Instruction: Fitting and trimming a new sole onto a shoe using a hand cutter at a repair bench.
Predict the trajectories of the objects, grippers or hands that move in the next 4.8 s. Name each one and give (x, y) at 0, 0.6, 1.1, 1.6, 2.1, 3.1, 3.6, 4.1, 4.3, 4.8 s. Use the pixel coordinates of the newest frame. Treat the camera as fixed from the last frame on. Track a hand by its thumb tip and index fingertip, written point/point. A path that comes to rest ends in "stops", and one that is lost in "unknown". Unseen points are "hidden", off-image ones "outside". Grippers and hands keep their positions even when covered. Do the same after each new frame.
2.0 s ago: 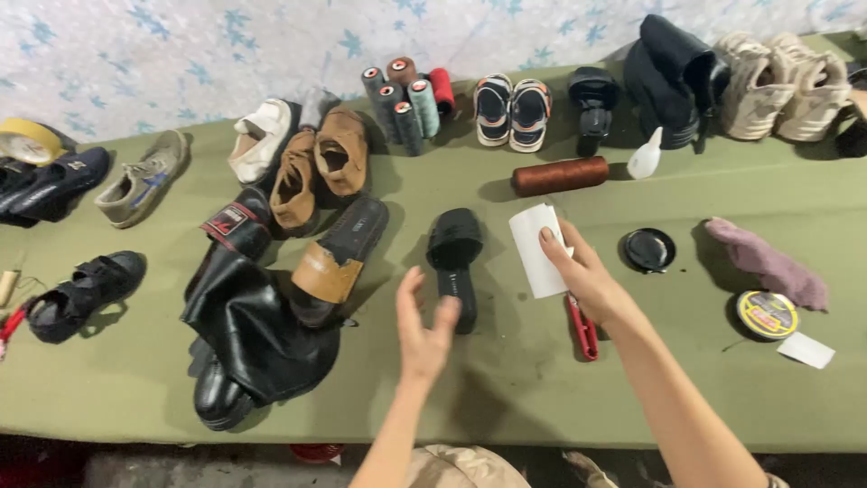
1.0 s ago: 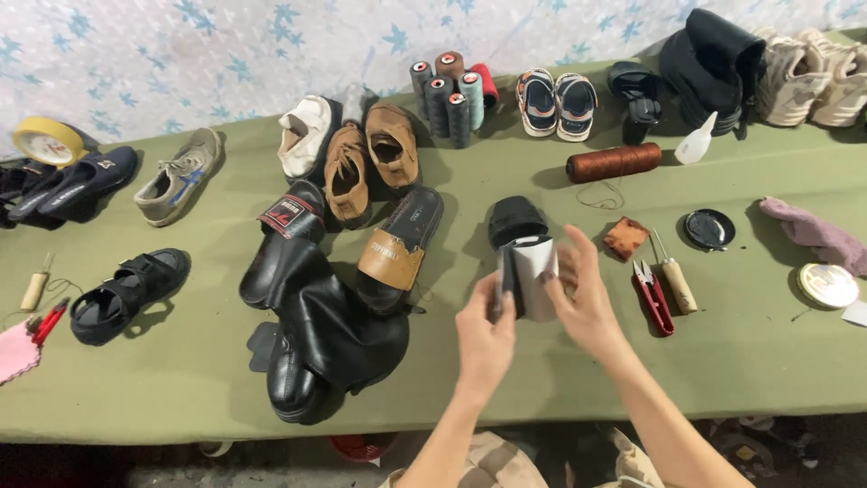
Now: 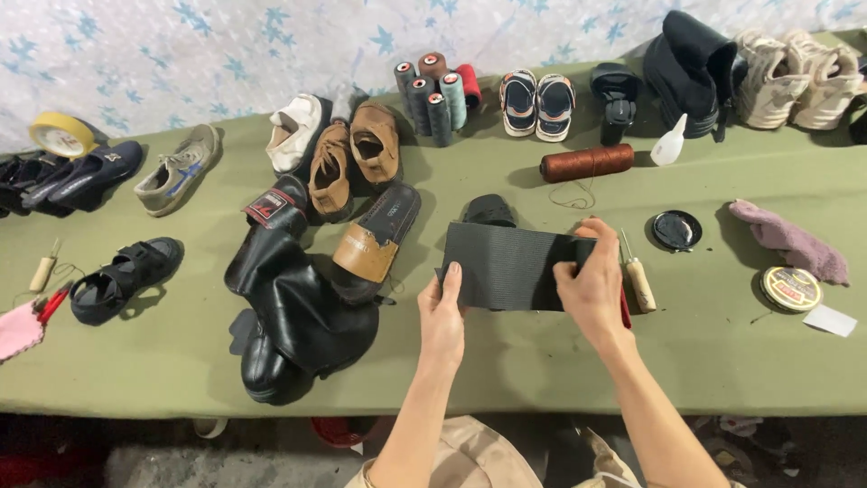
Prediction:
black rubber sole sheet with white backing: (512, 268) (488, 254) (492, 253) (498, 258) (505, 273) (490, 258) (503, 288) (510, 293) (528, 324) (536, 284)
left hand: (453, 273)/(470, 276) (399, 243)/(407, 249) (401, 233)/(413, 239) (439, 229)/(460, 220) (422, 232)/(437, 233) (427, 240)/(438, 242) (457, 244)/(480, 248) (463, 242)/(487, 253) (466, 238)/(489, 249) (475, 231)/(497, 233)
right hand: (570, 267)/(587, 221) (572, 254)/(576, 209) (571, 243)/(575, 246) (573, 262)/(583, 216) (581, 217)/(559, 250) (557, 250)/(562, 293) (564, 258)/(568, 292) (577, 256)/(554, 297) (575, 267)/(525, 328) (532, 258)/(554, 228)

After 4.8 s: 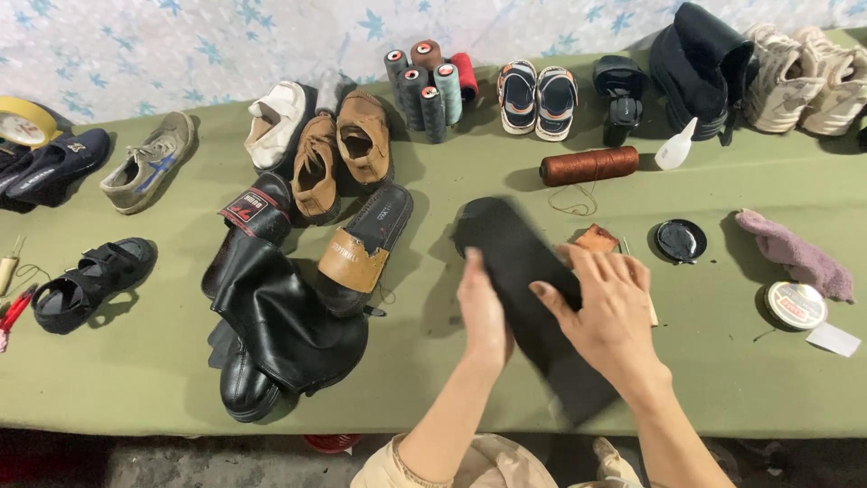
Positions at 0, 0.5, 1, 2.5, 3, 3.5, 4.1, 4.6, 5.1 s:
black rubber sole sheet with white backing: (539, 309) (597, 317) (604, 324) (572, 306) (555, 306) (541, 304) (542, 303) (546, 305) (548, 310)
black heeled slide sandal: (469, 228) (483, 253) (466, 258) (503, 272) (492, 272) (487, 272) (488, 266) (493, 265) (507, 251)
left hand: (474, 249)/(497, 248) (513, 279)/(456, 249) (445, 274)/(476, 264) (521, 319)/(523, 293) (503, 305)/(504, 277) (496, 266)/(523, 267) (501, 263)/(519, 263) (496, 294)/(511, 289) (486, 294)/(504, 292)
right hand: (537, 283)/(560, 249) (597, 268)/(637, 257) (617, 267)/(633, 259) (578, 246)/(583, 235) (567, 252)/(572, 239) (543, 249)/(549, 230) (543, 252)/(551, 228) (547, 251)/(553, 227) (551, 264)/(560, 218)

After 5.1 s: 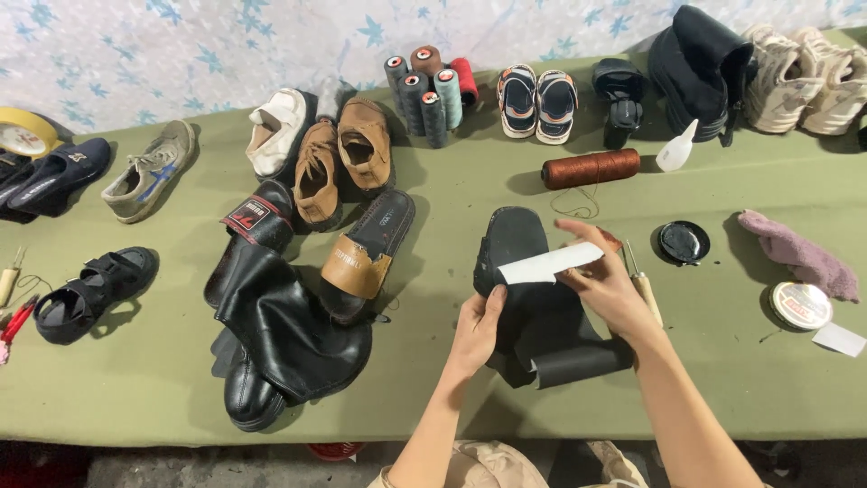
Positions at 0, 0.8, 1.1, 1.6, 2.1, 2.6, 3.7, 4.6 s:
black rubber sole sheet with white backing: (551, 314) (551, 290) (550, 290) (550, 288) (542, 292) stops
black heeled slide sandal: (509, 258) (498, 277) stops
left hand: (488, 299)/(506, 297) (501, 302)/(516, 299) (498, 302)/(514, 296) (502, 295)/(518, 281) (504, 299)/(522, 288) (497, 303)/(514, 294) (513, 304)/(525, 303) (514, 303)/(524, 288)
right hand: (554, 269)/(561, 222) (545, 229)/(544, 222) (557, 238)/(561, 227) (556, 244)/(586, 198) (541, 246)/(535, 211) (543, 242)/(542, 213) (531, 238)/(516, 211) (520, 239)/(515, 208)

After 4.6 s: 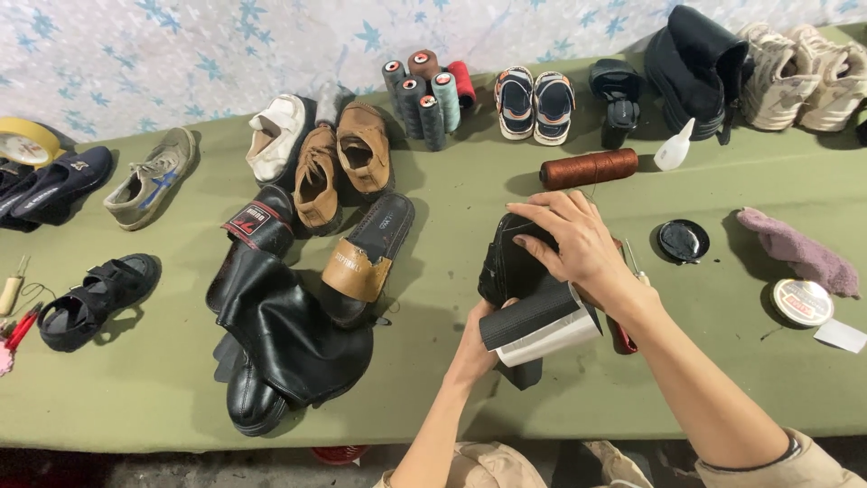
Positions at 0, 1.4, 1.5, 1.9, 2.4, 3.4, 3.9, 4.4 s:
black rubber sole sheet with white backing: (536, 291) (530, 278) (529, 278) (527, 275) (527, 275) (527, 267) stops
black heeled slide sandal: (494, 274) (486, 257) stops
left hand: (512, 301)/(523, 285) (490, 279)/(499, 263) (495, 279)/(501, 262) (493, 276)/(494, 260) (492, 281)/(472, 271) (487, 278)/(484, 278) stops
right hand: (517, 237)/(512, 206) (517, 221)/(511, 200) (519, 218)/(513, 200) (527, 216)/(522, 199) (533, 214)/(531, 198) (533, 216)/(535, 198) (533, 213)/(530, 193) (535, 212)/(522, 204)

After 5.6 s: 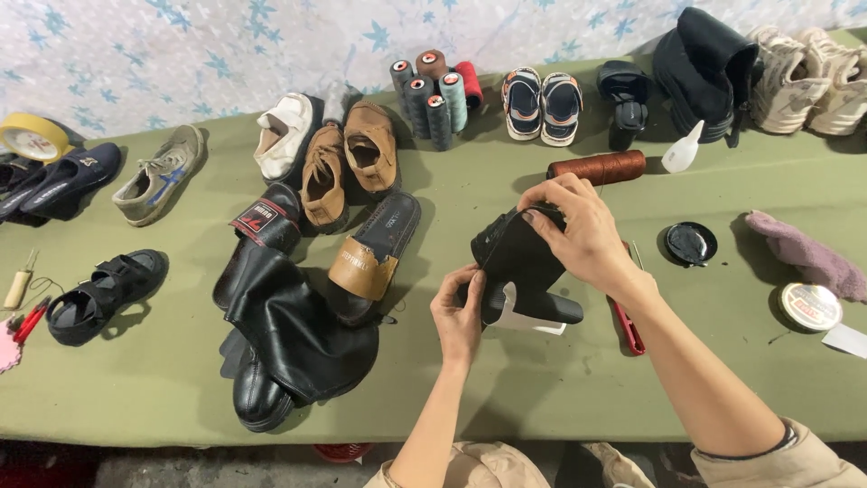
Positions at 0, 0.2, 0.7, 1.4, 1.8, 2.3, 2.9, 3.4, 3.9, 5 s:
black rubber sole sheet with white backing: (524, 271) (526, 271) (528, 272) (526, 272) (524, 278) (535, 291) (526, 299) (523, 297) (521, 293) (533, 265)
black heeled slide sandal: (486, 248) (488, 247) (489, 247) (486, 249) (485, 250) (489, 265) (489, 260) (489, 256) (485, 257) (476, 263)
left hand: (480, 274)/(482, 276) (484, 274)/(486, 276) (488, 272)/(485, 273) (480, 271)/(481, 272) (481, 271)/(470, 260) (518, 264)/(493, 217) (505, 268)/(496, 261) (498, 273)/(489, 257) (509, 265)/(503, 244) (509, 289)/(517, 277)
right hand: (532, 214)/(523, 207) (534, 213)/(527, 204) (532, 210)/(523, 201) (527, 213)/(521, 199) (525, 215)/(519, 203) (512, 233)/(504, 218) (525, 274)/(512, 227) (524, 269)/(516, 246) (519, 263)/(507, 242) (518, 273)/(511, 282)

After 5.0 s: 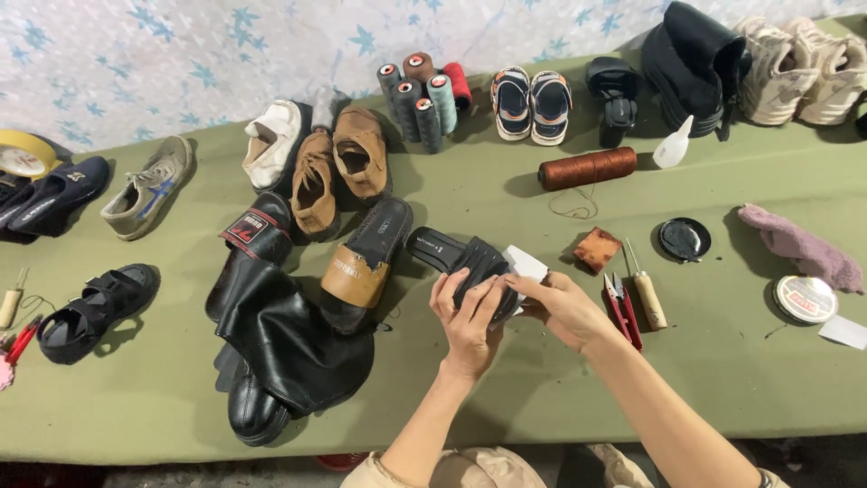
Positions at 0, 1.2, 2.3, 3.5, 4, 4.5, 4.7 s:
black rubber sole sheet with white backing: (523, 268) (555, 252) (474, 251) (547, 260) (464, 243) (550, 259) (550, 260)
black heeled slide sandal: (466, 268) (483, 218) (503, 209) (495, 215) (496, 220) (494, 212) (491, 212)
left hand: (500, 294)/(507, 281) (471, 287)/(509, 265) (478, 253)/(502, 232) (439, 239)/(481, 232) (466, 250)/(493, 238) (445, 247)/(481, 234) (498, 256)/(489, 235)
right hand: (508, 278)/(501, 286) (540, 273)/(536, 265) (548, 273)/(544, 267) (543, 286)/(548, 277) (544, 281)/(539, 268) (533, 281)/(554, 291) (527, 285)/(531, 280)

